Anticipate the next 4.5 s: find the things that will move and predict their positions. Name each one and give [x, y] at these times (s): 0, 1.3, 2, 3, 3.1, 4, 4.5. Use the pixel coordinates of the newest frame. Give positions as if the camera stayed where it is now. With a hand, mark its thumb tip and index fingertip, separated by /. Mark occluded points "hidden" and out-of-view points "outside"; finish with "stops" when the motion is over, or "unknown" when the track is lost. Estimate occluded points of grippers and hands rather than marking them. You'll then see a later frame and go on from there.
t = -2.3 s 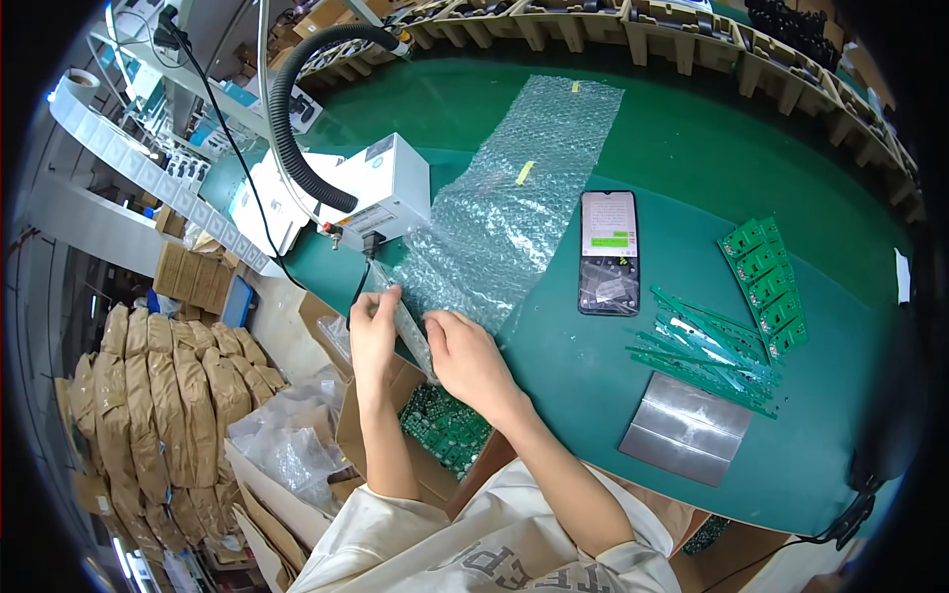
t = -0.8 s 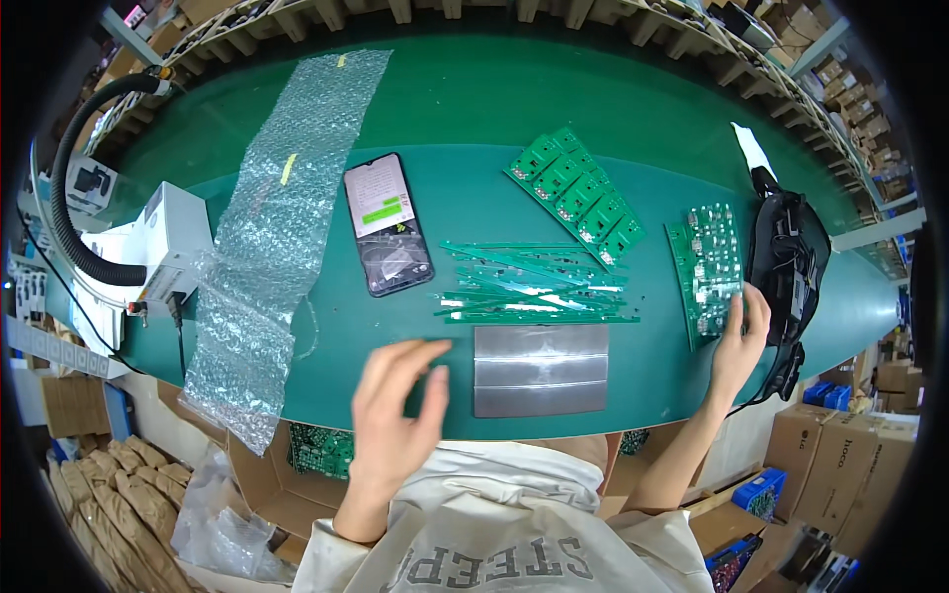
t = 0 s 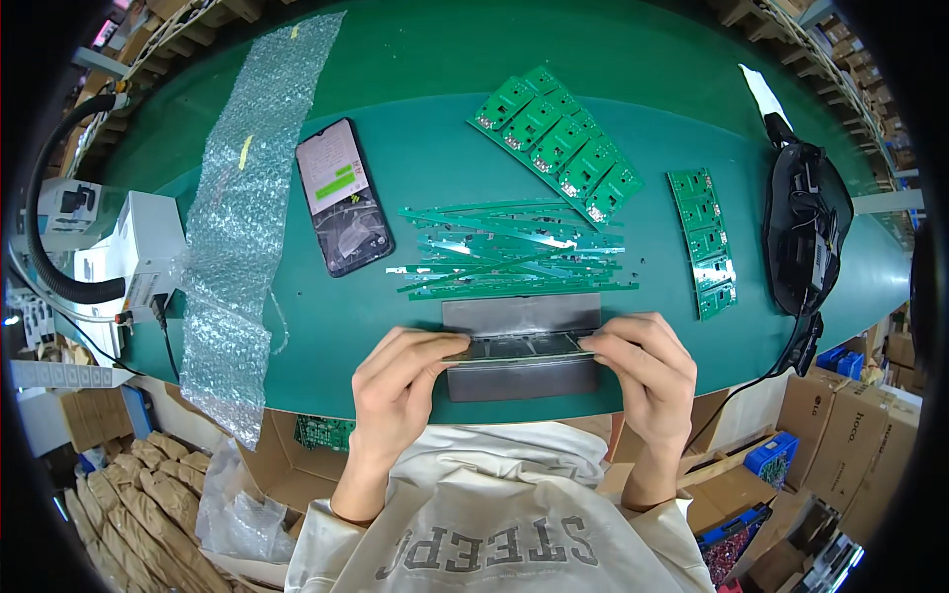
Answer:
green circuit board panel: [522, 347] [524, 265] [522, 234] [537, 282] [534, 333] [525, 357] [525, 369]
left hand: [452, 348]/[457, 335] [442, 323]/[439, 302] [461, 278]/[450, 241] [461, 304]/[451, 285] [464, 337]/[455, 318] [488, 386]/[507, 357] [487, 418]/[477, 368]
right hand: [602, 353]/[591, 330] [600, 314]/[623, 267] [584, 271]/[602, 229] [605, 307]/[620, 279] [605, 345]/[619, 324] [543, 382]/[537, 363] [578, 381]/[628, 336]

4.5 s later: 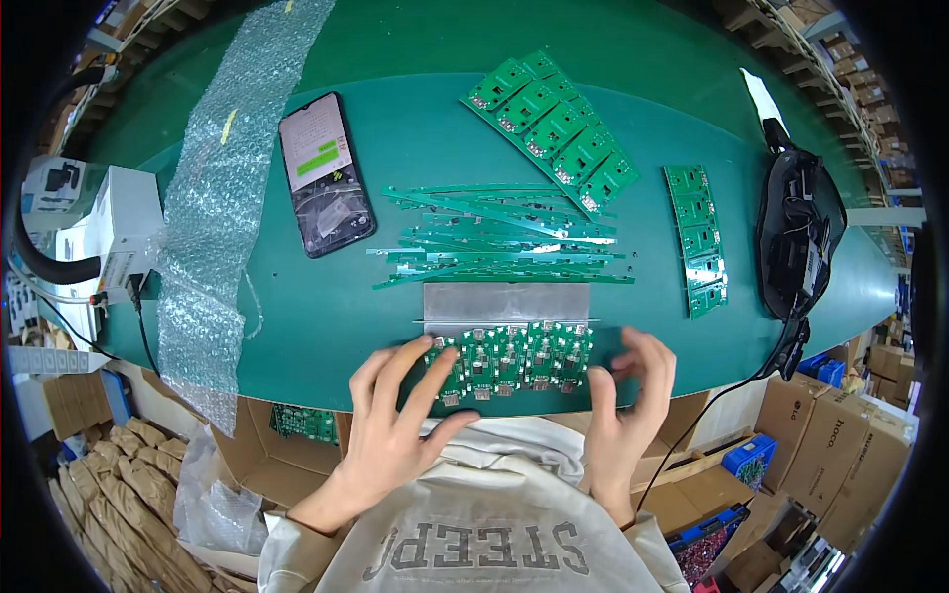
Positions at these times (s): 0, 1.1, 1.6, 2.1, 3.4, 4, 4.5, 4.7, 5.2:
green circuit board panel: [509, 362] [673, 421] [619, 411] hidden hidden hidden hidden hidden hidden
green circuit board panel: [698, 240] [698, 240] [698, 240] [698, 240] [511, 354] stops
thin green circuit board edge strip: hidden [509, 321] [537, 316] [542, 274] hidden hidden hidden hidden hidden
left hand: [468, 412]/[458, 360] [541, 389]/[550, 371] [475, 325]/[493, 310] [474, 284]/[478, 267] [435, 390]/[448, 370] [447, 405]/[450, 380] [455, 385]/[463, 374] [483, 384]/[509, 366] [486, 307]/[492, 292]
right hand: [563, 376]/[617, 332] [676, 416]/[684, 377] [622, 410]/[620, 411] [667, 410]/[673, 398] [565, 383]/[554, 360] [554, 405]/[563, 381] [575, 370]/[578, 360] [571, 368]/[576, 353] [554, 361]/[556, 352]

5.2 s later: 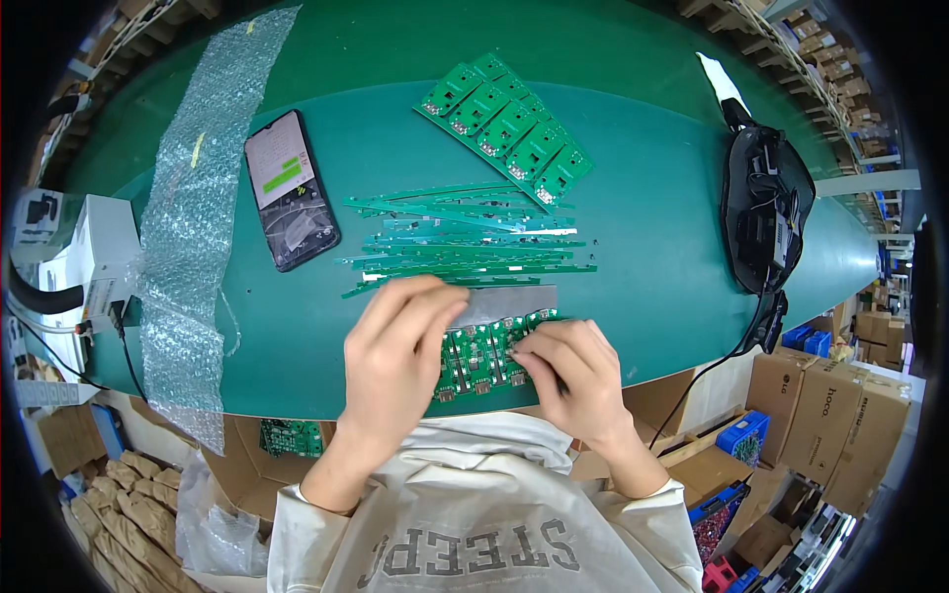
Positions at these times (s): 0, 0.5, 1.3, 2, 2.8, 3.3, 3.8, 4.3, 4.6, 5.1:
green circuit board panel: [477, 356] [473, 361] [481, 355] [476, 345] [493, 318] [519, 264] [542, 413] [612, 453] [597, 411] hidden
left hand: [452, 306]/[455, 291] [360, 318]/[364, 303] [383, 316]/[382, 301] [416, 401]/[395, 365] [448, 351]/[433, 301] [435, 245]/[414, 263] [520, 374]/[525, 356] [596, 397]/[623, 391] [466, 324]/[478, 299] [455, 246]/[458, 224]
right hand: [524, 354]/[524, 345] [561, 296]/[565, 285] [556, 318]/[571, 290] [533, 329]/[556, 285] [534, 347]/[569, 279] [533, 253]/[546, 243] [571, 382]/[509, 350] [630, 423]/[621, 414] [611, 402]/[598, 401] [608, 393]/[602, 387]

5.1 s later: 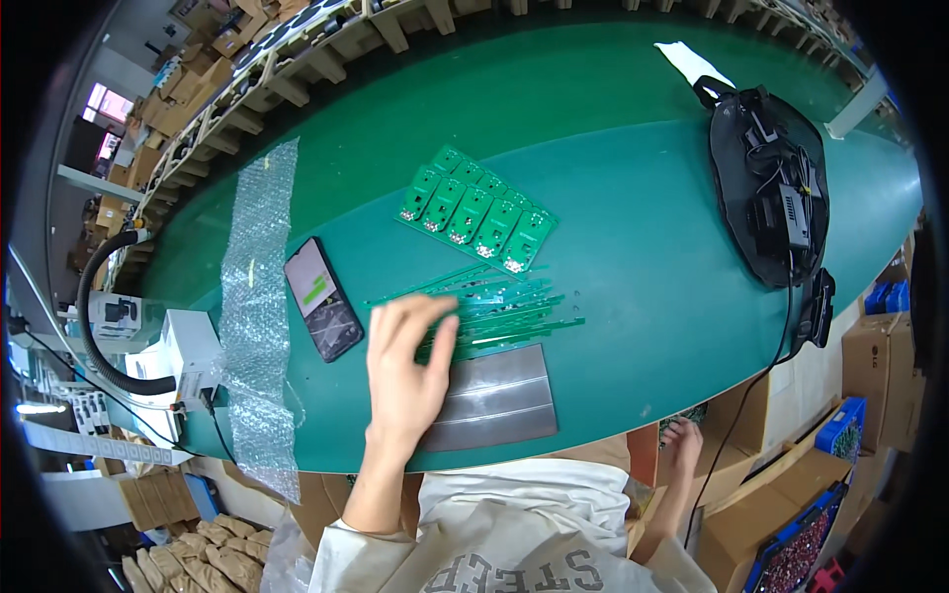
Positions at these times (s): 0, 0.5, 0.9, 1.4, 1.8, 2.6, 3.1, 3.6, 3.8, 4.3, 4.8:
green circuit board panel: [476, 216] [479, 214] [478, 370] [489, 378] [479, 411] [495, 415] [484, 416] [476, 420] [470, 417] [488, 421] [488, 421]
left hand: [450, 323]/[446, 305] [428, 194]/[407, 177] [413, 385]/[389, 338] [418, 397]/[414, 384] [429, 450]/[434, 420] [439, 436]/[435, 424] [457, 432]/[459, 417] [433, 359]/[429, 354] [442, 353]/[437, 344] [428, 406]/[424, 393] [413, 372]/[408, 353]
right hand: [682, 423]/[678, 417] [530, 255]/[558, 219] [566, 362]/[570, 335] [573, 367]/[577, 355] [532, 437]/[531, 406] [570, 413]/[569, 398] [527, 425]/[518, 412] [513, 433]/[497, 415] [510, 426]/[488, 407] [560, 373]/[560, 354] [561, 338]/[556, 319]

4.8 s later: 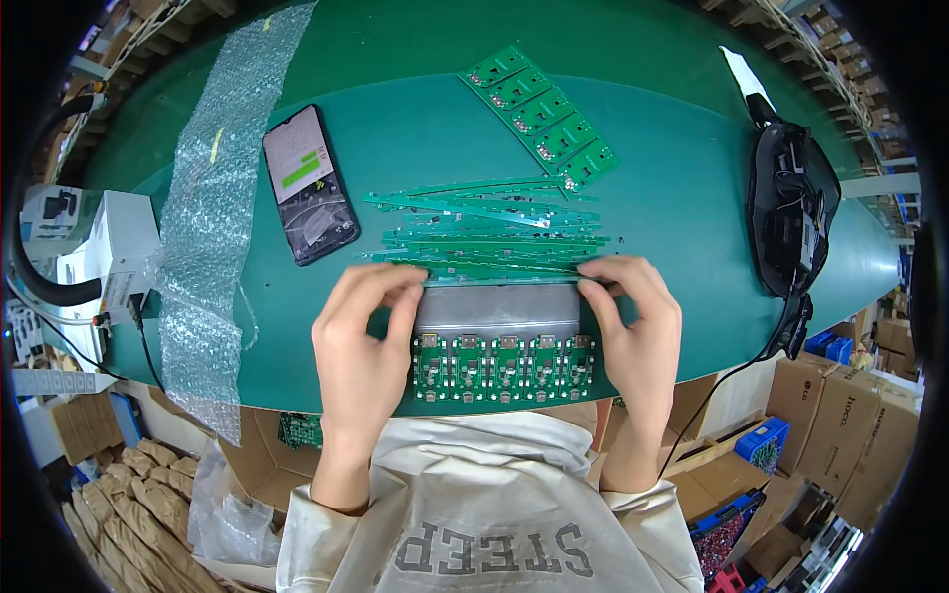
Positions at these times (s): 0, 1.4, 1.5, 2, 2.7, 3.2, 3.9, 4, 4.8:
green circuit board panel: [501, 369] [501, 316] [502, 317] [493, 295] [544, 415] [661, 449] hidden hidden hidden
green circuit board panel: [538, 117] [538, 117] [538, 117] [538, 117] [538, 117] [538, 117] [538, 117] [538, 117] [542, 143]
thin green circuit board edge strip: hidden hidden hidden hidden [499, 325] [499, 325] [535, 273] [519, 276] hidden
left hand: [412, 296]/[412, 271] [458, 347]/[451, 285] [473, 316]/[470, 295] [454, 237]/[441, 269] [529, 382]/[532, 354] [561, 394]/[576, 362] [454, 278]/[457, 266] [438, 294]/[440, 279] [377, 308]/[322, 244]
right hand: [591, 286]/[593, 266] [550, 342]/[562, 284] [506, 338]/[520, 277] [501, 275]/[519, 263] [571, 413]/[534, 380] [678, 446]/[680, 423] [626, 412]/[635, 406] [621, 419]/[618, 410] [637, 179]/[635, 161]

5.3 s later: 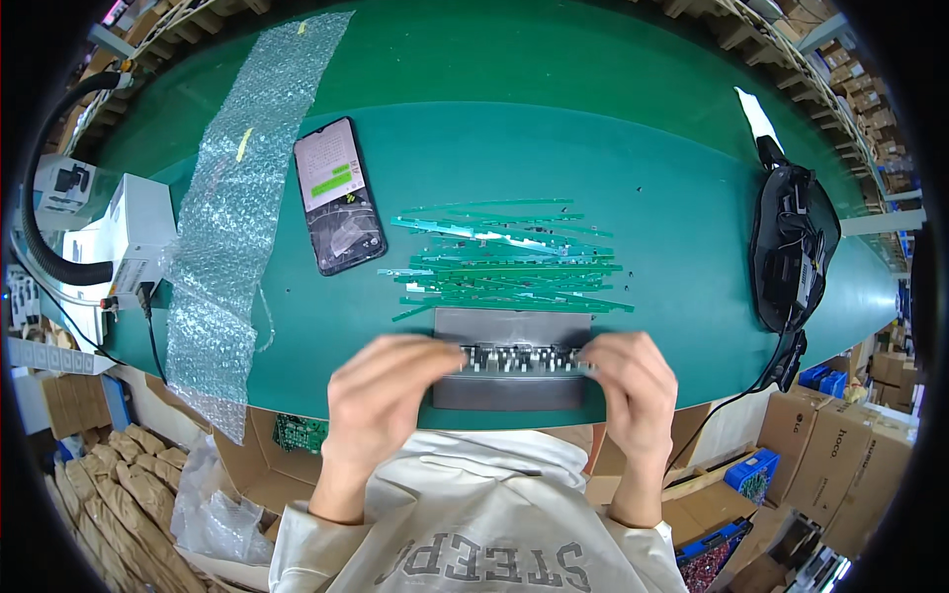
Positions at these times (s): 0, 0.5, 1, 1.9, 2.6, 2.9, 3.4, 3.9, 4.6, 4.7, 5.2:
green circuit board panel: [519, 357] [515, 381] [510, 382] [509, 381] [506, 382] [506, 377] [514, 301] [522, 317] [517, 326] [512, 341] [506, 345]
left hand: [441, 373]/[454, 354] [456, 420]/[459, 397] [449, 391]/[451, 381] [496, 407]/[521, 387] [415, 299]/[416, 272] [430, 388]/[421, 338] [428, 311]/[421, 260] [449, 318]/[434, 273] [440, 332]/[441, 291] [432, 348]/[441, 320] [425, 352]/[433, 334]
right hand: [583, 378]/[585, 354] [569, 423]/[563, 402] [560, 392]/[564, 378] [565, 379]/[567, 368] [601, 313]/[601, 295] [556, 388]/[587, 341] [591, 313]/[613, 273] [593, 315]/[603, 285] [598, 337]/[604, 321] [599, 342]/[602, 329] [599, 348]/[597, 333]

